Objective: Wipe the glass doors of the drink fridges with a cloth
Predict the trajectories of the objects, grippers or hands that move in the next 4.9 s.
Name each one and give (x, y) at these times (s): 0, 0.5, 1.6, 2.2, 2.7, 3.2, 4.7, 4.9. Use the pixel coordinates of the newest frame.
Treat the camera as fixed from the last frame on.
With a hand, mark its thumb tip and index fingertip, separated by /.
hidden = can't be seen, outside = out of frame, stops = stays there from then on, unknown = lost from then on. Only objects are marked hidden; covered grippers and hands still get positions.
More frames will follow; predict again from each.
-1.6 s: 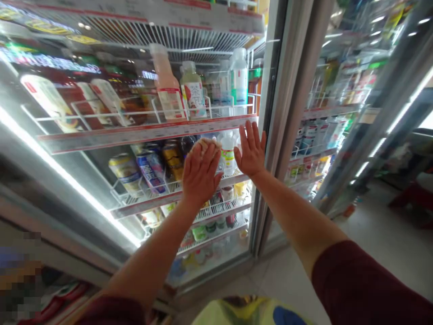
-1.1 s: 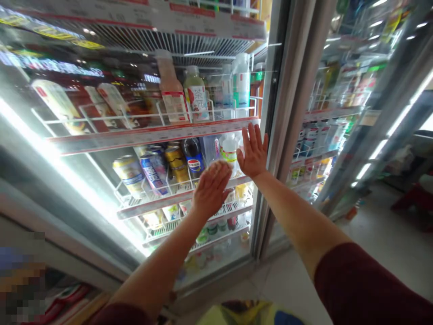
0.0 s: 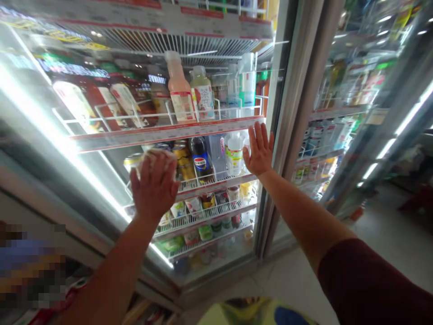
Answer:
small beige cloth: (158, 160) (112, 171) (171, 186) (196, 141) (216, 128) (188, 104) (148, 185) (76, 156)
left hand: (182, 184)/(178, 166) (154, 193)/(140, 174) (181, 194)/(172, 175) (211, 168)/(212, 145) (229, 165)/(234, 143) (211, 150)/(212, 124) (163, 199)/(162, 182) (131, 186)/(105, 163)

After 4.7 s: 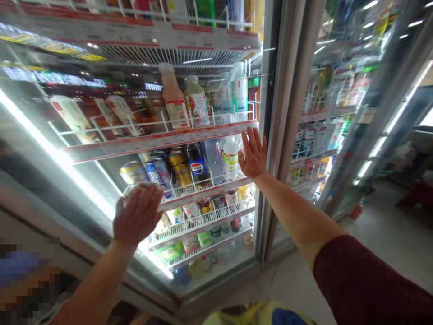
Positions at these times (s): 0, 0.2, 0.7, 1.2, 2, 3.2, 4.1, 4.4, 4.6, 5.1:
small beige cloth: (144, 191) (72, 165) (53, 180) (91, 170) (147, 150) (233, 120) (210, 114) (194, 152) (179, 129) (181, 143)
left hand: (160, 206)/(159, 189) (127, 193)/(101, 172) (118, 201)/(78, 185) (141, 193)/(109, 174) (178, 180)/(166, 160) (131, 181)/(108, 154) stops
right hand: (240, 151)/(240, 131) (240, 151)/(241, 131) (240, 151)/(240, 131) (240, 151)/(241, 130) (240, 151)/(241, 130) (228, 151)/(222, 128) (205, 149)/(197, 129) (196, 174)/(179, 163) (180, 164)/(165, 146) (188, 170)/(170, 156)

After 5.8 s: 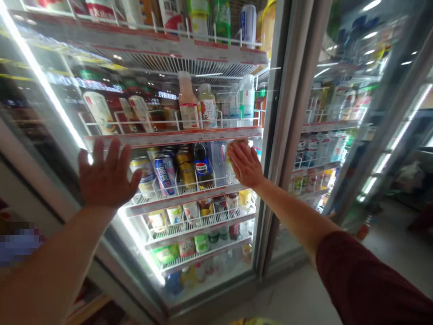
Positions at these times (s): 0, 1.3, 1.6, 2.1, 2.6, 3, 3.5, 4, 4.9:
small beige cloth: (237, 147) (188, 136) (180, 183) (196, 186) (214, 166) (209, 159) (201, 104) (201, 120) (236, 138)
right hand: (231, 168)/(226, 155) (193, 162)/(174, 149) (193, 192)/(172, 186) (206, 196)/(186, 193) (217, 184)/(203, 176) (216, 176)/(201, 166) (197, 137)/(185, 119) (200, 153)/(185, 137) (230, 162)/(224, 146)

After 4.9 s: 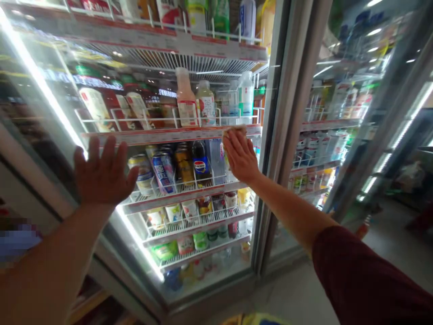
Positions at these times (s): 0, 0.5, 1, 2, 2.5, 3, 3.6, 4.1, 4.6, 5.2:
small beige cloth: (234, 135) (246, 139) (245, 128) (186, 147) (165, 148) (188, 144) (226, 127) (222, 151) (196, 174) (189, 149)
right hand: (227, 160)/(222, 144) (234, 162)/(233, 145) (233, 151)/(230, 133) (189, 161)/(175, 145) (179, 164)/(157, 155) (199, 166)/(180, 157) (220, 155)/(213, 137) (222, 169)/(212, 156) (207, 182)/(188, 175) (200, 173)/(180, 163)

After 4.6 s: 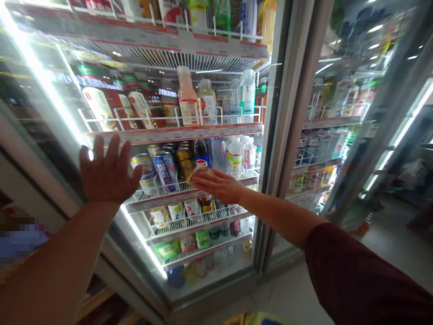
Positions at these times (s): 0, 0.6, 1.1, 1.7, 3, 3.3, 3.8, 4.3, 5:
small beige cloth: (199, 172) (192, 148) (184, 122) (193, 160) (218, 144) (223, 134) (221, 145) (221, 150) (221, 140)
right hand: (210, 181)/(191, 174) (203, 171)/(183, 162) (192, 155)/(172, 138) (203, 177)/(186, 169) (219, 165)/(208, 152) (224, 160)/(214, 148) (224, 169)/(210, 157) (225, 169)/(213, 157) (223, 164)/(211, 152)

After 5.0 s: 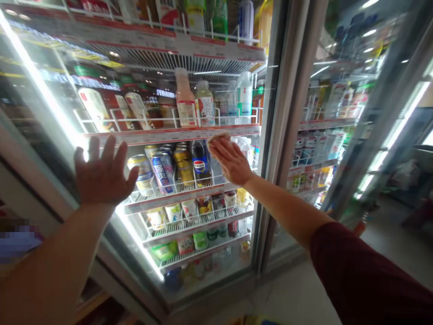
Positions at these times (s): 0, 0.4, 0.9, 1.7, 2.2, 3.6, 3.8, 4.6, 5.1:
small beige cloth: (219, 141) (214, 146) (216, 135) (204, 140) (195, 118) (163, 156) (175, 109) (187, 156) (222, 141)
right hand: (221, 165)/(209, 153) (219, 169)/(203, 158) (218, 161)/(204, 147) (212, 165)/(194, 152) (200, 151)/(182, 135) (176, 172)/(151, 159) (180, 148)/(161, 127) (198, 171)/(177, 159) (218, 160)/(213, 142)

